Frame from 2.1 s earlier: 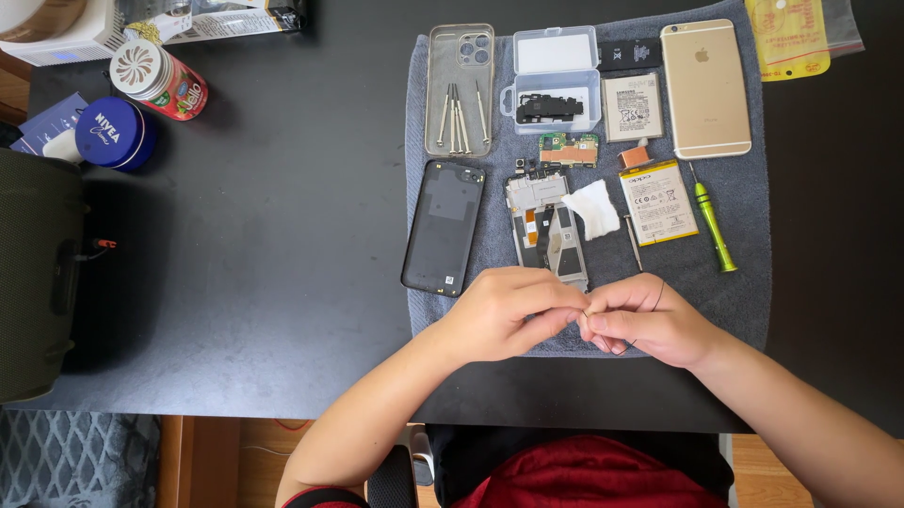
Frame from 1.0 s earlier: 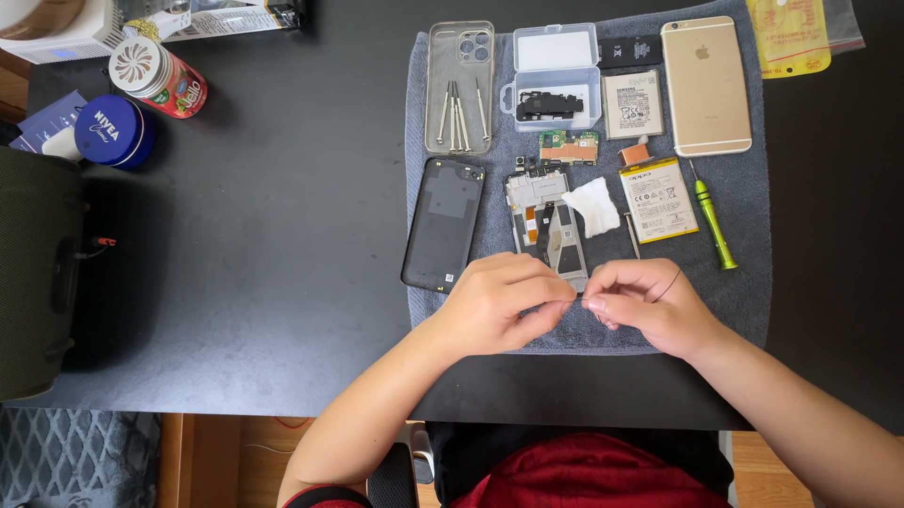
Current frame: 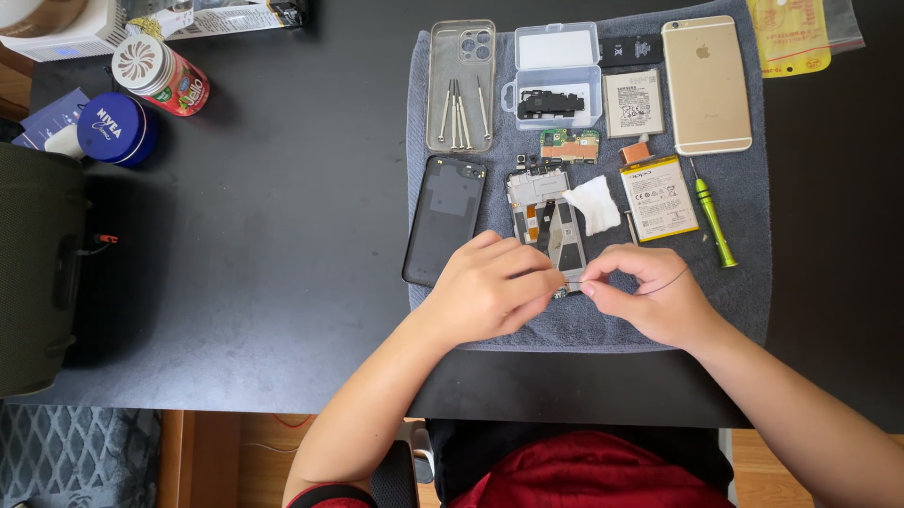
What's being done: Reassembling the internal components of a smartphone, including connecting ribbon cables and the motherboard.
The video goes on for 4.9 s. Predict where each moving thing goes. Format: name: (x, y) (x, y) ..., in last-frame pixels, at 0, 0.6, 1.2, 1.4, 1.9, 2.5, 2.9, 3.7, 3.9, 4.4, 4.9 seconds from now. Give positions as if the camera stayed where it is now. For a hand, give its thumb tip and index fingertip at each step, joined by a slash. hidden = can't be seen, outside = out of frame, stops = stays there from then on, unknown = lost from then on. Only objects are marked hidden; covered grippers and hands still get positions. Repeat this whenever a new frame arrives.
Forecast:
thin black antenna cable: (643, 294) (613, 306) (610, 307) (610, 307) (609, 308) (608, 310) (606, 311) (607, 314) (607, 314) (598, 307) (585, 300)
left hand: (555, 284)/(557, 287) (513, 271)/(521, 274) (514, 286)/(522, 291) (515, 286)/(522, 292) (518, 285)/(528, 296) (517, 294)/(524, 301) (516, 294)/(525, 300) (522, 292)/(528, 300) stops
right hand: (585, 289)/(581, 287) (570, 287)/(570, 296) (569, 289)/(572, 302) (567, 289)/(570, 302) (567, 290)/(572, 302) (566, 290)/(572, 304) (567, 290)/(570, 301) (571, 292)/(572, 300) (572, 291)/(572, 299) (582, 291)/(587, 302) (574, 290)/(564, 292)

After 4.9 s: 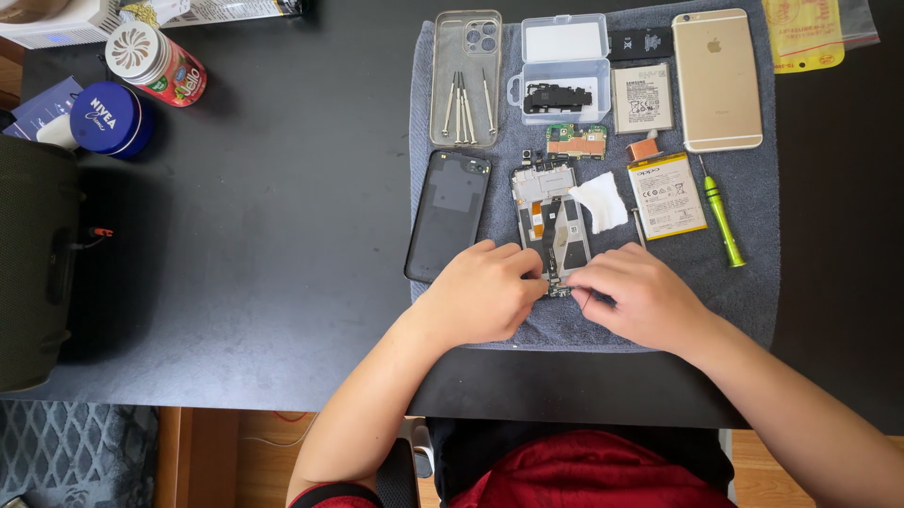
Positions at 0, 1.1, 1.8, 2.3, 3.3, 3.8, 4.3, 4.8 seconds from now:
thin black antenna cable: (590, 296) (591, 295) (593, 293) (585, 281) (581, 263) stops
left hand: (527, 294)/(529, 298) (519, 283)/(518, 292) (520, 284)/(518, 292) (528, 286)/(526, 291) (507, 274)/(517, 285) (513, 284)/(524, 292) stops

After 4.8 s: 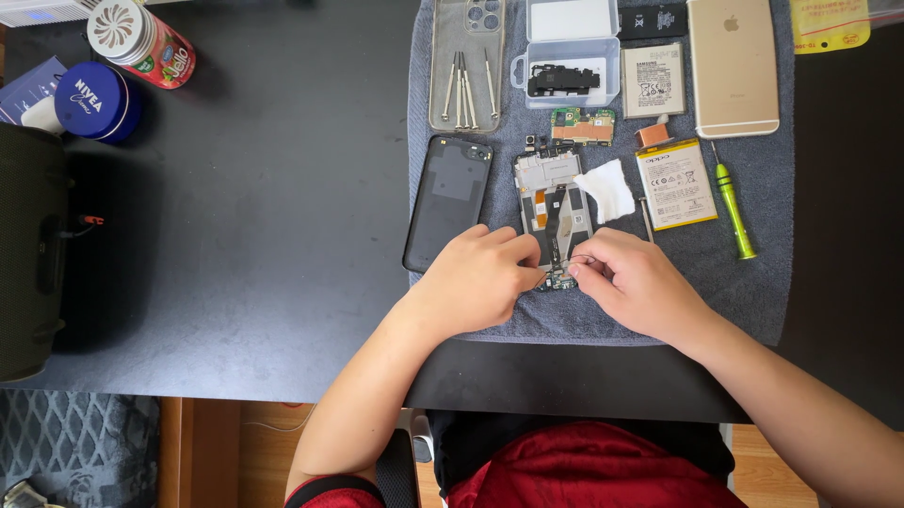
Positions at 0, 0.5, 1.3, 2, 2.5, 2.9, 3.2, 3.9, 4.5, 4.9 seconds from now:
left hand: (513, 277)/(523, 288) (511, 280)/(530, 286) (510, 273)/(521, 285) (510, 275)/(526, 289) (518, 275)/(529, 287) (521, 276)/(529, 288) (521, 277)/(528, 288) (522, 275)/(529, 287) (523, 272)/(532, 288) (522, 247)/(534, 252)
right hand: (577, 268)/(576, 272) (577, 268)/(577, 272) (577, 266)/(578, 272) (579, 267)/(575, 269) (576, 268)/(574, 269) (592, 251)/(578, 249) (604, 246)/(586, 237) (587, 262)/(575, 239) (587, 260)/(572, 257) (618, 267)/(591, 263)

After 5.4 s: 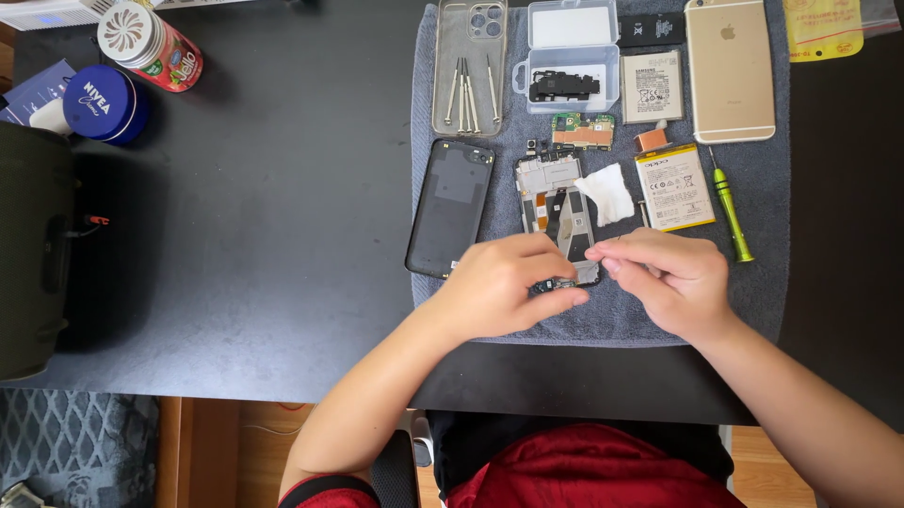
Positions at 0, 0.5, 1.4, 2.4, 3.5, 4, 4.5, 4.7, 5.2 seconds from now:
thin black antenna cable: (590, 257) (579, 238) (606, 216) (572, 268) (581, 226) stops
left hand: (580, 292)/(572, 280) (569, 273)/(569, 275) (551, 253)/(558, 261) (554, 268)/(544, 289) (532, 264)/(539, 262) (524, 273)/(526, 280) (524, 276)/(521, 287) stops
right hand: (611, 260)/(596, 247) (639, 239)/(629, 209) (628, 247)/(610, 245) (584, 276)/(572, 278) (604, 256)/(596, 262) stops

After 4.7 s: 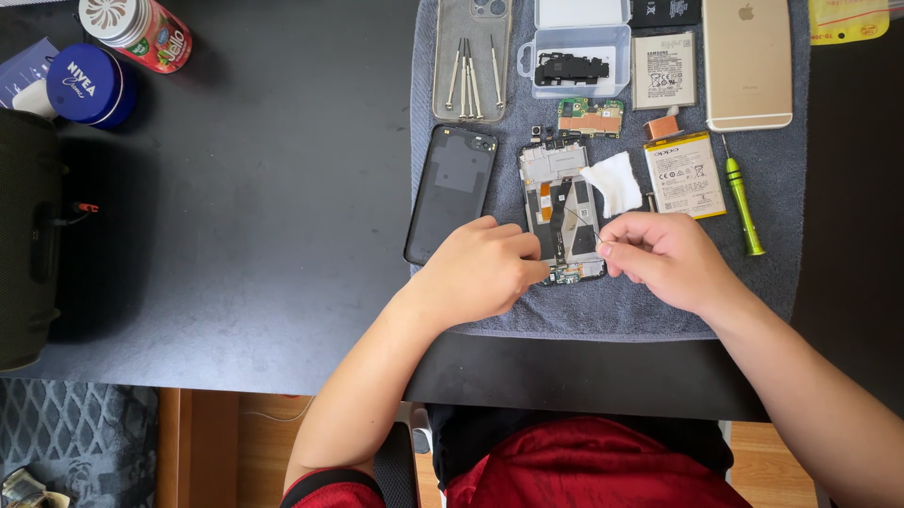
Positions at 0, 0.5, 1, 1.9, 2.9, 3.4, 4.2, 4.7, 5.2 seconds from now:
left hand: (528, 271)/(527, 281) (526, 271)/(528, 283) (523, 271)/(528, 285) (525, 275)/(531, 284) (531, 271)/(528, 285) (531, 272)/(533, 284) (537, 274)/(541, 282) (544, 280)/(550, 280) (526, 236)/(529, 226)
right hand: (608, 254)/(602, 260) (609, 254)/(602, 260) (608, 253)/(599, 259) (606, 247)/(594, 246) (602, 245)/(592, 243) (600, 241)/(591, 233) (596, 269)/(579, 264) (601, 267)/(591, 265) (601, 264)/(601, 267)

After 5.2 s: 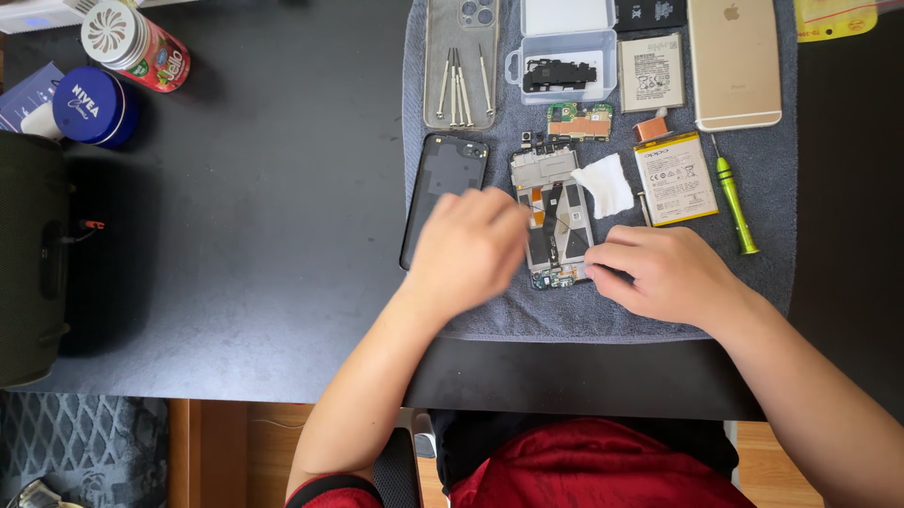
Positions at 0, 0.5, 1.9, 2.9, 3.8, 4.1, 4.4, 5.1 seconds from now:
thin black antenna cable: (559, 226) (559, 226) (558, 186) (543, 194) (525, 214) stops
left hand: (518, 238)/(521, 228) (507, 215)/(507, 210) (522, 180)/(528, 179) (498, 197)/(514, 185) (504, 199)/(518, 181) (505, 201)/(519, 174) (501, 199)/(510, 177) (501, 194)/(493, 200)

